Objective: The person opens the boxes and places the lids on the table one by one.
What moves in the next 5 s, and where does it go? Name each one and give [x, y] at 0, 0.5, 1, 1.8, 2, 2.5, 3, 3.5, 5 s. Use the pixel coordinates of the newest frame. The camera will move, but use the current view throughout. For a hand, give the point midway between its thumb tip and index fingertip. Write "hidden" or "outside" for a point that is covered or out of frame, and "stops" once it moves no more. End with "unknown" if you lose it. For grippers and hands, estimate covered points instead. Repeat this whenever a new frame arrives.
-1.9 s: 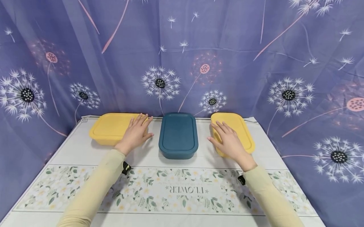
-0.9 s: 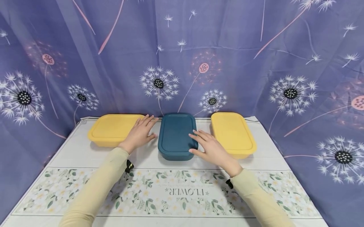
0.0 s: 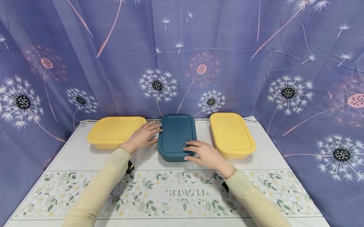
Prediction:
left hand: [162, 136] [164, 138] [166, 140] [169, 145] [170, 146] [171, 150] [165, 143] [163, 143] [166, 150]
right hand: [186, 155] [192, 155] [197, 152] [204, 146] [206, 145] [208, 143] [202, 152] [197, 158] [204, 151]

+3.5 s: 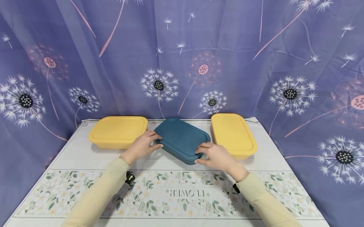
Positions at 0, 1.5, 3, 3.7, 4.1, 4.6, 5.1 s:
left hand: [164, 143] [167, 150] [168, 148] [168, 147] [169, 145] [162, 141] [155, 144]
right hand: [198, 159] [205, 151] [204, 146] [204, 144] [204, 142] [203, 143] [201, 143]

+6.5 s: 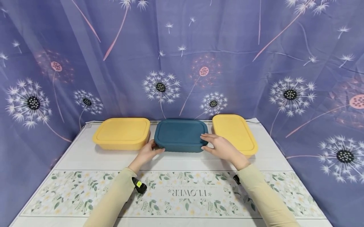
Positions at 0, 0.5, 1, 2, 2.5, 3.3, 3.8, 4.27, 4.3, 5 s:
right hand: [203, 143] [198, 145] [196, 145] [195, 145] [195, 146] [196, 146] [196, 145] [196, 143] [196, 143] [198, 141]

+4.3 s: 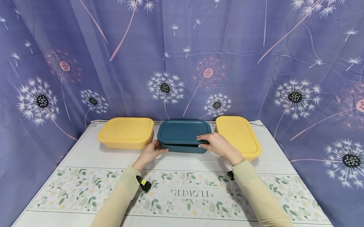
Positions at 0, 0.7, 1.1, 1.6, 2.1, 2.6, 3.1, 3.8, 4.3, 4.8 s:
left hand: [168, 146] [167, 148] [167, 148] [166, 149] [167, 149] [167, 148] [162, 146] [162, 138] [167, 135] [169, 134]
right hand: [199, 143] [202, 141] [200, 140] [200, 138] [200, 137] [200, 137] [199, 136] [204, 136] stops

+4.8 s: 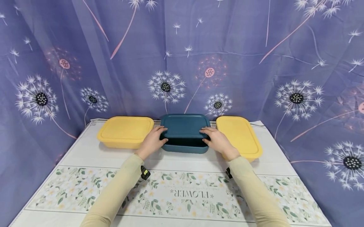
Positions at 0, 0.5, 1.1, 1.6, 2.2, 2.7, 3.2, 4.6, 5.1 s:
teal plastic lid: [185, 126] [185, 126] [185, 126] [185, 124] [185, 123] [185, 122] [185, 122] [184, 111] [184, 108]
left hand: [170, 134] [169, 135] [169, 133] [169, 130] [168, 127] [168, 125] [167, 124] [163, 110] [162, 106]
right hand: [203, 135] [203, 136] [202, 134] [203, 132] [205, 128] [207, 126] [207, 125] [210, 113] [215, 110]

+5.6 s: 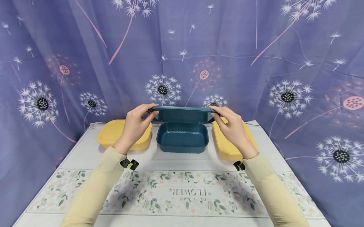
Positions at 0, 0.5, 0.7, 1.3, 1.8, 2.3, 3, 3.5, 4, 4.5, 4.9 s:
teal plastic lid: [183, 114] [184, 129] [184, 132] [185, 145] [184, 152] [184, 155] [183, 162] [183, 166] [183, 170] [184, 172] [183, 174]
left hand: [160, 109] [160, 118] [160, 122] [162, 130] [162, 135] [163, 137] [162, 144] [163, 149] [163, 152] [164, 154] [165, 157]
right hand: [213, 111] [213, 119] [213, 123] [212, 129] [210, 133] [210, 136] [207, 143] [206, 148] [205, 151] [205, 153] [205, 158]

